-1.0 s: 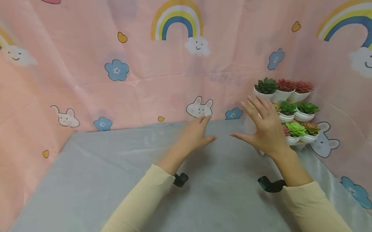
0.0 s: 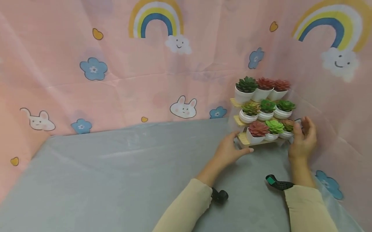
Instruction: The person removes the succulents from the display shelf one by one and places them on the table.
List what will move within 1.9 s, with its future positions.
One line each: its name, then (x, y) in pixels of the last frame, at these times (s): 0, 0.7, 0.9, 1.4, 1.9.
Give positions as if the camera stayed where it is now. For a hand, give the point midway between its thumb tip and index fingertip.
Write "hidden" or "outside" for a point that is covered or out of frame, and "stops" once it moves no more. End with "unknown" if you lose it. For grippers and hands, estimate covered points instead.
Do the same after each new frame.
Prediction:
right hand: (304, 119) (283, 130) (276, 133) (276, 135) unknown

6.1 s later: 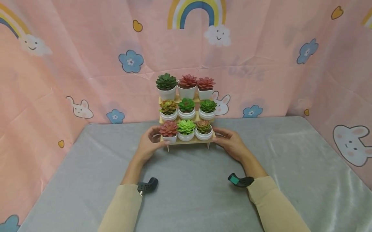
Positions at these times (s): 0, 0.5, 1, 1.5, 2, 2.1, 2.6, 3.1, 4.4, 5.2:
pink succulent in square white pot: (169, 131) (169, 131) (170, 132) (167, 132) (149, 124) (146, 122) (149, 115) (154, 120) stops
left hand: (172, 135) (172, 131) (175, 132) (172, 132) (157, 124) (155, 122) (157, 115) (161, 119) (157, 106) (185, 121)

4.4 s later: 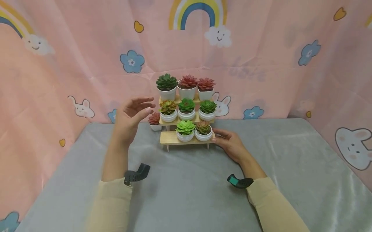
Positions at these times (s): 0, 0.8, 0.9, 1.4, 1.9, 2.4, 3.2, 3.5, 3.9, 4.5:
lime green succulent in round white pot: (185, 131) (185, 131) (185, 131) (186, 131) (185, 130) (183, 130) (184, 131) (184, 131) (183, 133) (165, 127)
left hand: (156, 106) (185, 121) (187, 123) (190, 127) (191, 128) (189, 129) (191, 131) (192, 132) (190, 133) (172, 126)

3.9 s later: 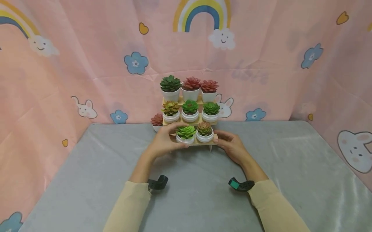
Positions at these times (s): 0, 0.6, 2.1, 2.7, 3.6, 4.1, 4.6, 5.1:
lime green succulent in round white pot: (186, 135) (169, 128) (142, 119) (145, 122) stops
left hand: (193, 135) (176, 128) (151, 115) (154, 120) (158, 108) (178, 110) (197, 115) (204, 124)

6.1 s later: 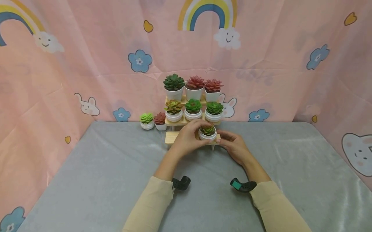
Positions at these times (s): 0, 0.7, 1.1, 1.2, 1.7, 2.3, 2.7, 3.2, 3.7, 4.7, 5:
brown-green succulent in round white pot: (208, 132) (204, 132) (192, 121) (187, 121) (150, 112) (132, 111) (130, 114) (130, 119) (133, 122) stops
left hand: (216, 133) (212, 133) (199, 123) (194, 122) (160, 113) (142, 109) (140, 112) (139, 118) (141, 122) (161, 110) (173, 110)

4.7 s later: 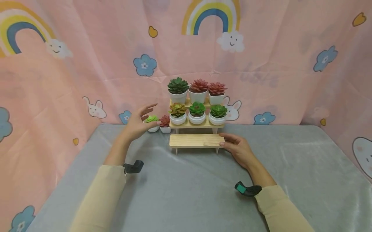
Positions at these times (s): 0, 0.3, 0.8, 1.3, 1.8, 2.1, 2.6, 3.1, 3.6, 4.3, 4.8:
yellow-green succulent in round white pot: (178, 113) (178, 113) (178, 113) (180, 114) (178, 115) (174, 116) (161, 116) (159, 124) (162, 130) (164, 135) (164, 135)
left hand: (165, 113) (177, 113) (186, 111) (189, 113) (187, 113) (183, 114) (170, 114) (166, 122) (168, 129) (169, 134) (170, 134)

